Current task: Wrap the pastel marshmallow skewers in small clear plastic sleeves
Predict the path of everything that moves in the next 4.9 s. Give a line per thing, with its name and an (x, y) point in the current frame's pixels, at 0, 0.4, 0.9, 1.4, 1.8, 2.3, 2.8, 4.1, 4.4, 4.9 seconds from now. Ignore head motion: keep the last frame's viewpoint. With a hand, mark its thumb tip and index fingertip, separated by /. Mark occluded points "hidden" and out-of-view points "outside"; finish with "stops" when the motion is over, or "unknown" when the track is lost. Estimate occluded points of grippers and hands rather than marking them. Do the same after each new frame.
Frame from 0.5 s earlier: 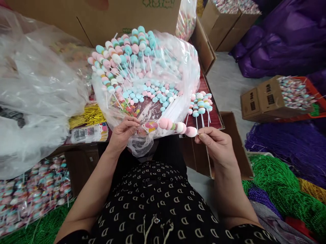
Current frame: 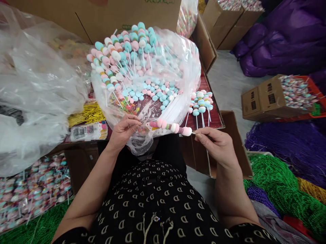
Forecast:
pink and white marshmallow skewer: (175, 128) (175, 129) (176, 129) (171, 134) (165, 134) (150, 126) (143, 123) (139, 128) (135, 130) (138, 129)
clear printed plastic sleeve: (148, 125) (148, 127) (149, 128) (150, 130) (149, 129) (125, 102) (121, 101) (112, 108) (103, 112) (110, 114)
left hand: (139, 127)/(140, 125) (140, 127)/(141, 126) (143, 127)/(143, 127) (143, 127)/(144, 127) (146, 125)/(148, 126) (130, 105)/(114, 80) (131, 108)/(136, 109) (138, 132)/(142, 119) (114, 114)/(121, 104) (135, 119)/(137, 117)
right hand: (196, 134)/(193, 136) (197, 134)/(194, 135) (196, 133)/(194, 135) (192, 134)/(189, 137) (184, 137)/(183, 142) (166, 135)/(163, 138) (158, 136)/(155, 138) (151, 141)/(148, 141) (151, 139)/(147, 139) (152, 139)/(147, 144)

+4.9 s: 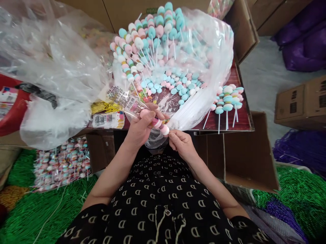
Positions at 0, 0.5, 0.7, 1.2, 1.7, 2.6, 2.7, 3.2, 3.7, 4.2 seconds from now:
pink and white marshmallow skewer: (156, 122) (152, 124) (155, 122) (152, 123) (156, 122) (156, 119) (155, 119) (153, 116) (160, 119) (162, 118)
clear printed plastic sleeve: (131, 104) (128, 103) (131, 104) (128, 102) (134, 104) (139, 106) (142, 105) (152, 100) (163, 101) (168, 106)
left hand: (156, 111)/(156, 109) (139, 103)/(146, 103) (152, 108)/(154, 109) (140, 104)/(147, 100) (156, 117)/(158, 108) (147, 104)/(151, 106) (149, 104)/(152, 105) (159, 114)/(157, 120) (165, 122)/(165, 121) (166, 117)/(162, 122)
right hand: (169, 134)/(162, 139) (162, 136)/(158, 137) (163, 135)/(159, 137) (163, 136)/(159, 138) (164, 133)/(159, 136) (169, 130)/(164, 128) (167, 131)/(161, 131) (169, 127)/(164, 126) (164, 118)/(164, 120) (166, 123)/(166, 126)

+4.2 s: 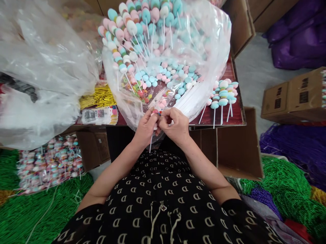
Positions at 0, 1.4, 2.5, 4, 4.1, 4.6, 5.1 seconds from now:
pink and white marshmallow skewer: (158, 113) (162, 112) (136, 103) (143, 99) (138, 98) (141, 100) (138, 99)
clear printed plastic sleeve: (164, 99) (168, 94) (123, 89) (139, 95) (136, 97) stops
left hand: (162, 111)/(158, 117) (163, 117)/(162, 104) (120, 83)/(126, 81) (153, 116)/(149, 125) (153, 119)/(150, 127) (153, 122)/(150, 130) (148, 105)/(149, 102)
right hand: (163, 117)/(162, 120) (167, 108)/(168, 109) (156, 129)/(152, 127) (157, 123)/(153, 120) (158, 121)/(152, 121) (156, 123)/(149, 114) (153, 126)/(148, 117)

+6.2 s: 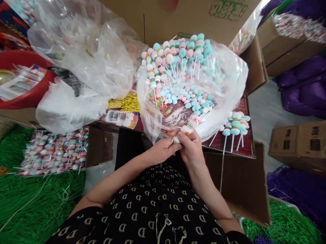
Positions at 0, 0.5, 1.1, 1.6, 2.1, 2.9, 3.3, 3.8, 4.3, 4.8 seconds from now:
pink and white marshmallow skewer: (187, 127) (178, 118) (107, 108) (109, 108) (110, 108) (127, 109) (141, 107) (146, 110) (153, 112) (160, 114)
clear printed plastic sleeve: (188, 126) (178, 118) (107, 108) (109, 108) (110, 107) (127, 108) (140, 106) (147, 109) (154, 111) (161, 112)
gold twist tie: hidden hidden hidden hidden hidden (133, 119) (141, 121) (146, 121) (147, 124) (154, 128)
left hand: (185, 144)/(179, 149) (169, 134)/(164, 139) (114, 116)/(119, 125) (116, 114)/(120, 123) (117, 114)/(121, 123) (133, 120)/(132, 127) (142, 119)/(142, 130) (147, 117)/(145, 129) (149, 121)/(148, 132) (155, 125)/(151, 138)
right hand: (177, 132)/(177, 125) (163, 127)/(168, 123) (132, 105)/(132, 106) (135, 103)/(136, 107) (133, 102)/(131, 104) (135, 120)/(134, 122) (145, 122)/(146, 127) (149, 122)/(148, 126) (149, 122)/(152, 127) (154, 127)/(153, 129)

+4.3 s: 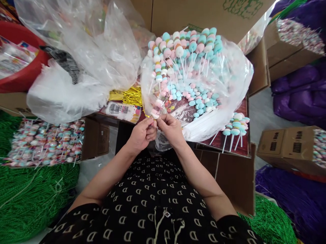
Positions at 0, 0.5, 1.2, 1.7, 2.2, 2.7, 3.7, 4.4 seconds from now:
pink and white marshmallow skewer: (159, 107) (167, 109) (163, 102) (164, 102) (169, 114) (166, 113) (247, 165) hidden
clear printed plastic sleeve: (159, 106) (168, 107) (164, 100) (165, 100) (169, 113) (166, 113) (246, 164) hidden
gold twist tie: (152, 119) (159, 124) (157, 115) (159, 117) (165, 123) (166, 120) hidden hidden
left hand: (154, 116)/(153, 127) (160, 120)/(156, 134) (159, 114)/(157, 120) (160, 113)/(161, 112) (165, 118)/(165, 132) (163, 113)/(161, 134) (132, 108)/(133, 106) (128, 107)/(126, 109)
right hand: (154, 117)/(156, 122) (160, 122)/(157, 125) (161, 117)/(158, 120) (161, 120)/(160, 124) (177, 112)/(172, 115) (171, 119)/(167, 121) (244, 172)/(248, 172) (230, 149)/(230, 146)

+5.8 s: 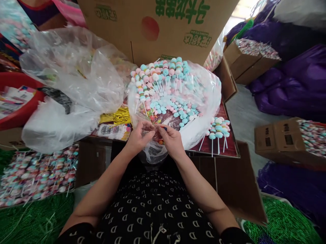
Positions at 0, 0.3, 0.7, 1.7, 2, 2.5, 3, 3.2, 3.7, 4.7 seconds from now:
clear printed plastic sleeve: (155, 129) (158, 132) (160, 134) (162, 140) (170, 140) (170, 135) (163, 130) (161, 130) (159, 134) (169, 140)
multicolour pastel marshmallow skewer: hidden hidden hidden (223, 127) (223, 127) (219, 126) (229, 122) (221, 123) (187, 139) (171, 119)
left hand: (154, 132)/(151, 126) (155, 133)/(148, 139) (157, 131)/(152, 136) (156, 133)/(152, 141) (163, 133)/(159, 138) (164, 129)/(157, 133) (158, 125)/(149, 135) (157, 124)/(148, 135) (153, 123)/(150, 132) (160, 130)/(156, 134)
right hand: (157, 127)/(153, 127) (164, 126)/(164, 129) (167, 127)/(167, 136) (174, 134)/(171, 139) (185, 136)/(184, 151) (220, 138)/(219, 139) (238, 139)/(229, 136) (231, 144)/(223, 140) (209, 154)/(201, 152) (194, 141)/(183, 140)

